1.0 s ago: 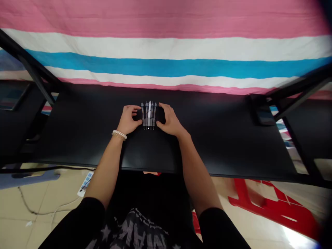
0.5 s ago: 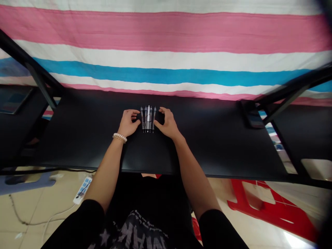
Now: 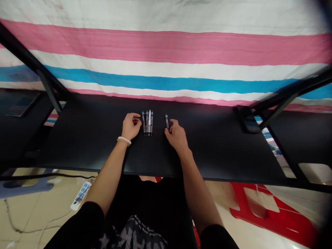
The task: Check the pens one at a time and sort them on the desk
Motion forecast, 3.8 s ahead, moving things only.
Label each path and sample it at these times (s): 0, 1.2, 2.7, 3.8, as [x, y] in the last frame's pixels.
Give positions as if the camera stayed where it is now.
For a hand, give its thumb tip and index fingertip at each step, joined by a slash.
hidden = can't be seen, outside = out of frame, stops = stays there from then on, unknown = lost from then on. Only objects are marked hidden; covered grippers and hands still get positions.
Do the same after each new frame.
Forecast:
grey translucent pen: [167, 124] [143, 113] stops
left hand: [140, 121]/[140, 117] [138, 108]/[135, 111] [133, 105]/[131, 107] [138, 107]/[136, 108]
right hand: [166, 129]/[168, 121] [150, 121]/[150, 118] [151, 121]/[151, 120] [150, 121]/[149, 121]

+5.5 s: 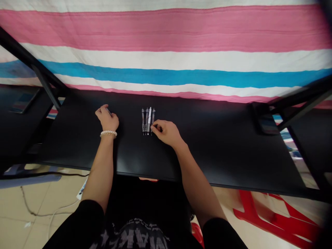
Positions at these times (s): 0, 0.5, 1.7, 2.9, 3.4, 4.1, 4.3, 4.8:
grey translucent pen: [153, 120] [162, 117] [138, 115] stops
left hand: [115, 117]/[109, 105] [115, 111]/[110, 105] [133, 105]/[132, 102] [131, 105]/[131, 103] [123, 103]/[124, 102] [129, 105]/[130, 103] stops
right hand: [152, 128]/[152, 128] [159, 126]/[159, 126] [147, 123]/[145, 126] [147, 122]/[148, 121] [149, 122]/[148, 120] [151, 121]/[148, 123] [149, 122]/[147, 124] [148, 123]/[147, 123]

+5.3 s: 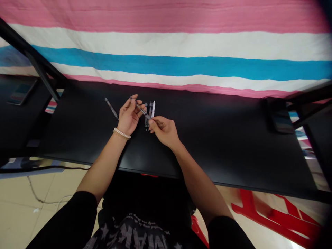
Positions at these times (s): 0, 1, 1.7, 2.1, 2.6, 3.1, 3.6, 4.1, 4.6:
grey translucent pen: [142, 110] hidden [108, 111] stops
white pen: [153, 113] [153, 113] [145, 111] [142, 110] [141, 111] [140, 109] [139, 108] [138, 108] [142, 110]
left hand: [134, 96]/[135, 97] [106, 93]/[102, 91] [142, 102]/[141, 100] [136, 99]/[137, 98] [134, 98]/[134, 98] [133, 98]/[133, 98] [130, 97]/[130, 97] [125, 96]/[126, 97] [135, 99]/[134, 99]
right hand: [149, 120]/[148, 122] [155, 124]/[151, 122] [150, 122]/[151, 121] [149, 119]/[147, 123] [147, 121]/[146, 120] [149, 119]/[150, 117] stops

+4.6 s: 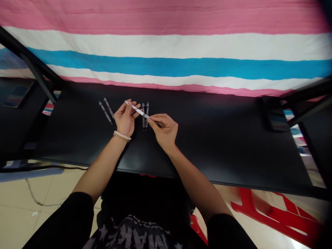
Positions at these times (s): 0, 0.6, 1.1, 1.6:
white pen: [139, 111] [137, 111] [138, 110] [129, 117]
left hand: [131, 100]/[131, 100] [126, 98]/[128, 99] [128, 99]/[129, 99] [120, 96]/[126, 101]

